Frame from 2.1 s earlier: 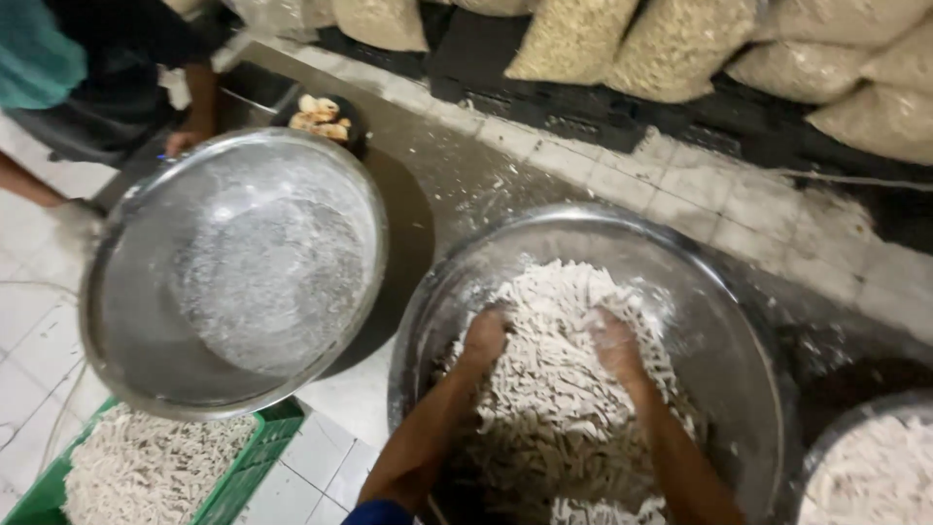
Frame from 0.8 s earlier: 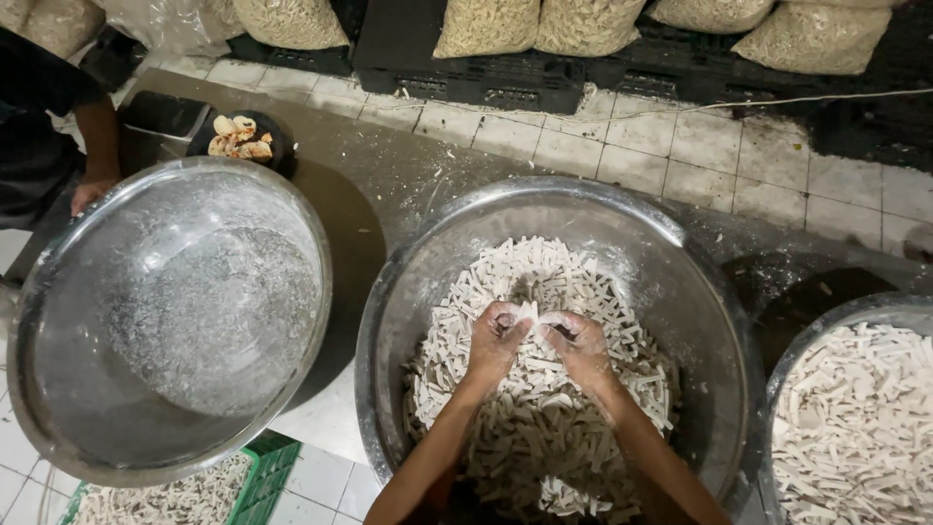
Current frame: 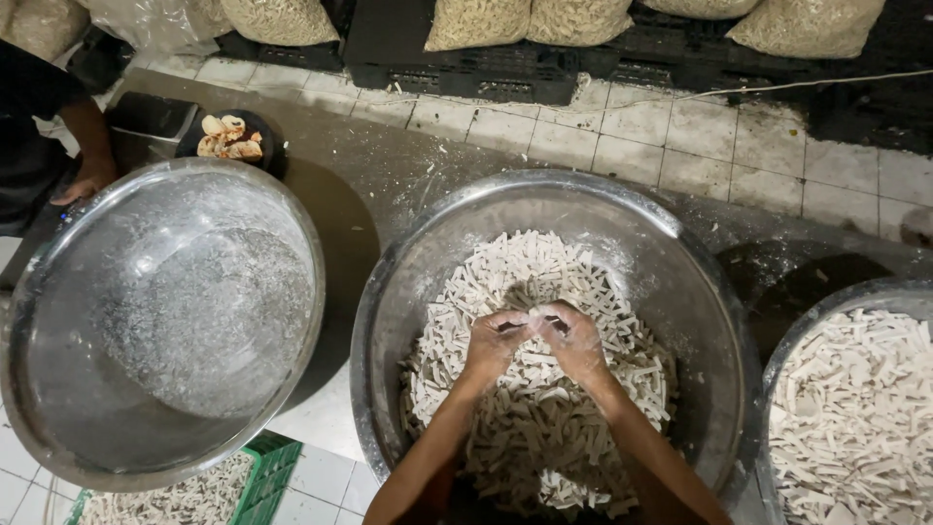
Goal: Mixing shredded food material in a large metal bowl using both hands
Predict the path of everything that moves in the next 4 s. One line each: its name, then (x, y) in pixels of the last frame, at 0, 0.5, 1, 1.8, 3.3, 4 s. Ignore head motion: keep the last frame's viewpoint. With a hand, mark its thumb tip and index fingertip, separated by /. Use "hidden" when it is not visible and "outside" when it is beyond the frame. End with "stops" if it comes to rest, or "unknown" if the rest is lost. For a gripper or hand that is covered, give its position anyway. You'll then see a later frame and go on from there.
left hand: (534, 330)/(528, 319) (540, 335)/(537, 321) (467, 314)/(436, 298) (466, 321)/(481, 310) (460, 309)/(440, 299) (469, 307)/(472, 300)
right hand: (535, 323)/(535, 312) (542, 315)/(542, 323) (602, 295)/(620, 288) (532, 263)/(548, 254) (517, 328)/(523, 315) (591, 329)/(593, 313)

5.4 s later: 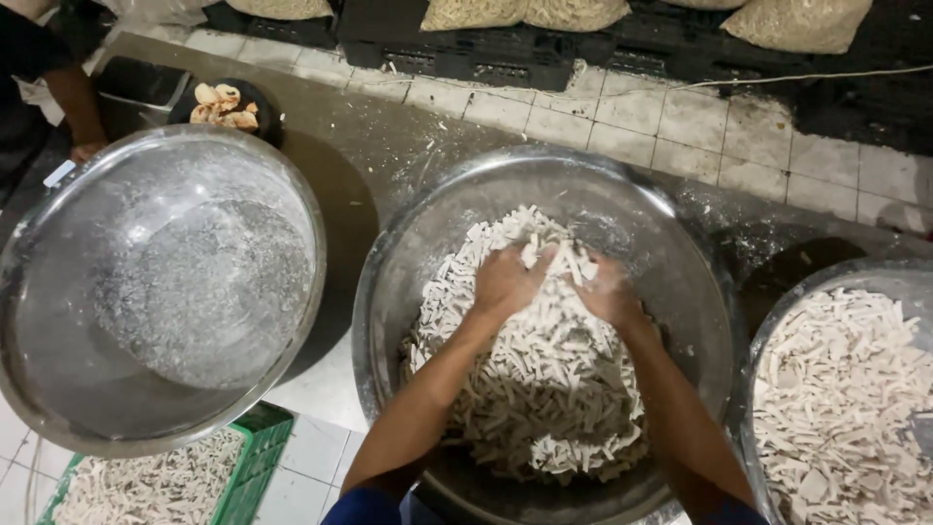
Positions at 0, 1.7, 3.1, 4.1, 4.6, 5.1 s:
left hand: (558, 258)/(536, 252) (484, 275)/(474, 263) (535, 284)/(535, 287) (496, 325)/(500, 318) (528, 322)/(513, 320) (539, 325)/(527, 316)
right hand: (562, 271)/(573, 257) (555, 308)/(575, 283) (525, 297)/(531, 285) (541, 317)/(552, 296) (512, 324)/(523, 311) (517, 317)/(520, 310)

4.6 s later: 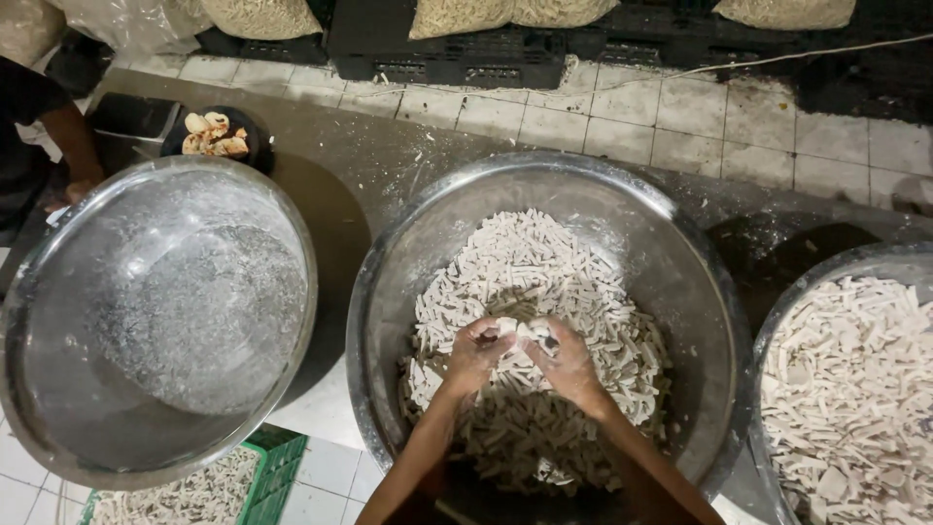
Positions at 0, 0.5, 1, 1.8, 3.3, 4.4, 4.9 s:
left hand: (526, 336)/(512, 335) (537, 339)/(525, 330) (540, 341)/(523, 329) (514, 315)/(498, 299) (517, 272)/(502, 273) (510, 270)/(511, 277) (536, 322)/(510, 291)
right hand: (512, 338)/(523, 324) (515, 332)/(518, 325) (528, 341)/(527, 328) (555, 314)/(558, 312) (540, 300)/(565, 275) (591, 303)/(578, 263) (561, 328)/(574, 302)

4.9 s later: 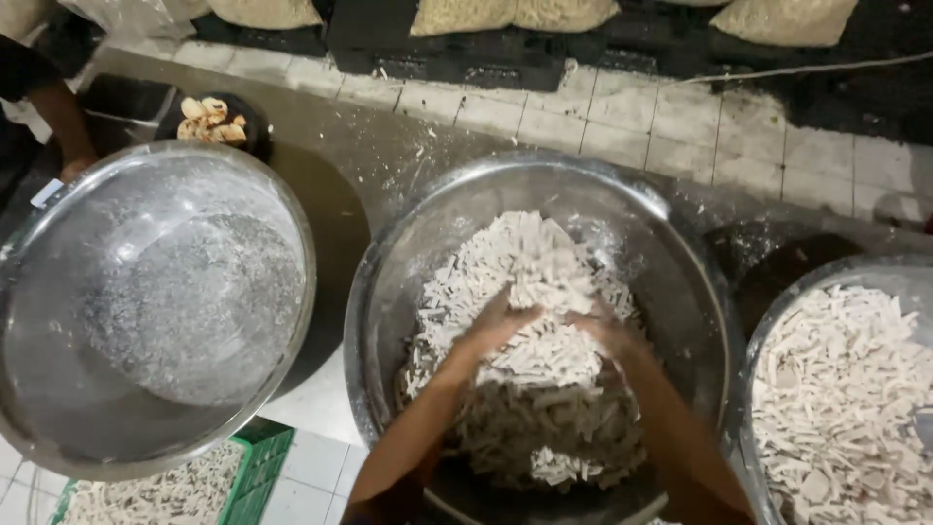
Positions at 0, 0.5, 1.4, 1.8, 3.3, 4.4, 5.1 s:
left hand: (537, 314)/(510, 283) (485, 306)/(490, 294) (511, 332)/(500, 285) (504, 249)/(508, 242) (485, 295)/(471, 279) (521, 304)/(522, 299) (506, 278)/(462, 254)
right hand: (557, 319)/(570, 294) (618, 312)/(606, 297) (521, 328)/(524, 286) (551, 337)/(564, 308) (582, 235)/(595, 226) (548, 299)/(547, 287) (527, 308)/(561, 284)

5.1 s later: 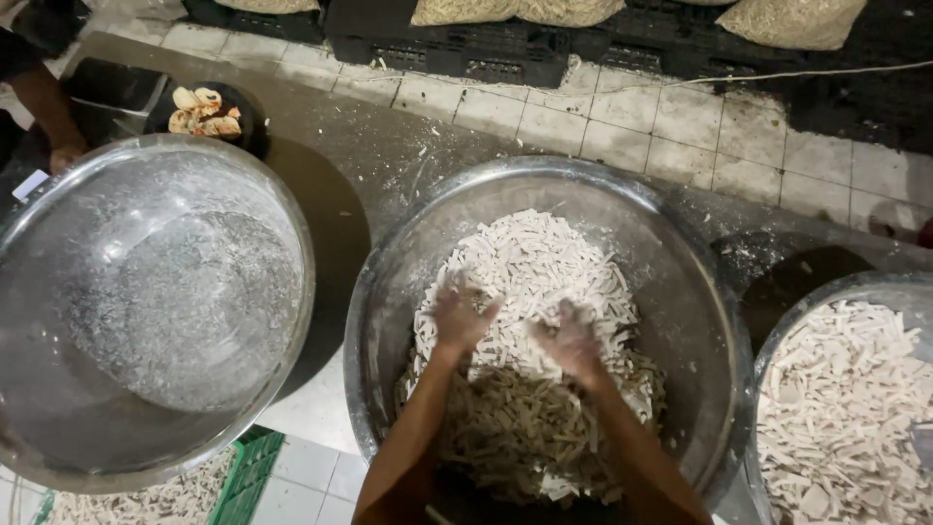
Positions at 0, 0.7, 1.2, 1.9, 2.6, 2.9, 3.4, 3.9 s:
left hand: (508, 293)/(464, 267) (515, 281)/(503, 253) (543, 267)/(513, 240) (518, 313)/(512, 288) (506, 315)/(499, 303) (537, 289)/(505, 274) (483, 306)/(470, 291) (480, 268)/(472, 263)
right hand: (528, 324)/(562, 300) (506, 317)/(520, 289) (562, 279)/(572, 256) (537, 303)/(542, 268) (561, 309)/(565, 302) (544, 285)/(556, 282) (483, 269)/(500, 235) (486, 277)/(496, 257)

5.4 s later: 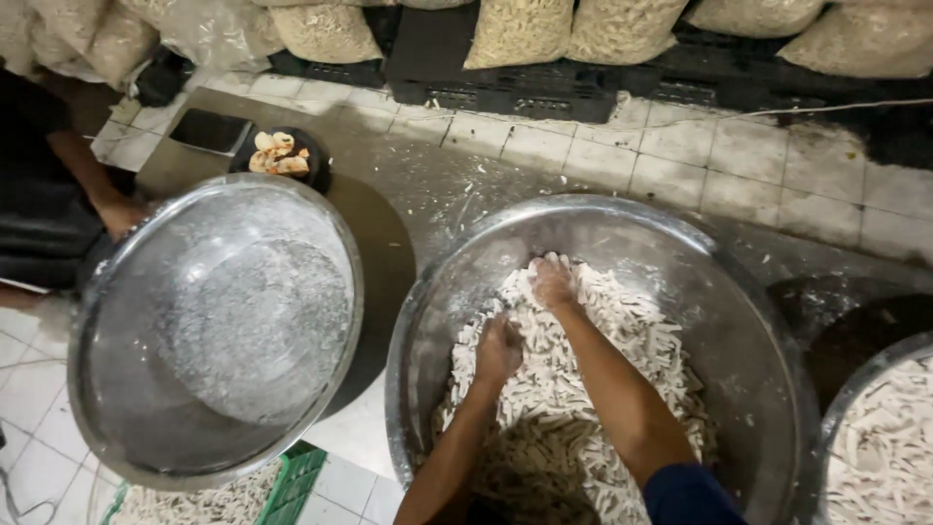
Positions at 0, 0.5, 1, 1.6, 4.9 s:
pile of white floured food strips: (571, 391) (560, 393) (571, 396) (562, 388) (533, 331)
left hand: (509, 322)/(512, 317) (504, 321)/(479, 300) (496, 321)/(478, 287) (496, 308)/(485, 279) (546, 331)/(545, 318)
right hand: (528, 277)/(531, 263) (603, 314)/(616, 294) (613, 319)/(620, 289) (651, 329)/(633, 301) (571, 327)/(567, 314)

